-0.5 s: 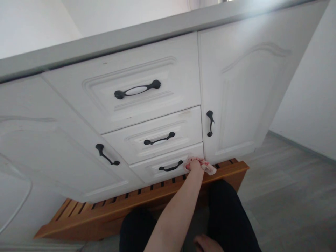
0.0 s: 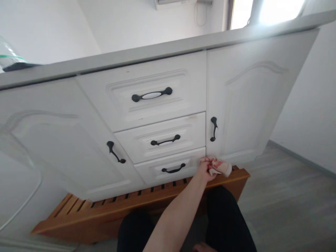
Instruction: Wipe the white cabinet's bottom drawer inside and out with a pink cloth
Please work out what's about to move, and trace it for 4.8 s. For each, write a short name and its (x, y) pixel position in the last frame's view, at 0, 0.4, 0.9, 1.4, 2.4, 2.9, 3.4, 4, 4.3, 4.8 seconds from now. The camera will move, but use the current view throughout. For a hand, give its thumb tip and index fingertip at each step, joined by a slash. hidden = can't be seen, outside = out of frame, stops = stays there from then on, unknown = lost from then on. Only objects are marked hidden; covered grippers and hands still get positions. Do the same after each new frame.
pink cloth with red pattern: (219, 167) (209, 203) (191, 219) (176, 215) (180, 217) (179, 207) (174, 216) (162, 207) (174, 199) (178, 197)

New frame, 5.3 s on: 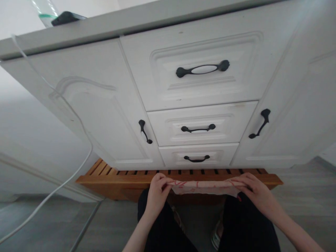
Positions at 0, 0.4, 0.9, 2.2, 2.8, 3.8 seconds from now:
pink cloth with red pattern: (205, 188) (206, 188) (206, 197) (208, 214) (217, 221) (220, 205)
left hand: (171, 183)/(175, 182) (177, 176)/(175, 179) (201, 180)/(202, 177) (198, 204)/(197, 194) (198, 212)/(199, 200) (217, 221)/(211, 198)
right hand: (236, 184)/(231, 182) (232, 170)/(231, 172) (206, 181)/(206, 185) (224, 201)/(201, 211) (231, 214)/(223, 209) (222, 205)/(209, 204)

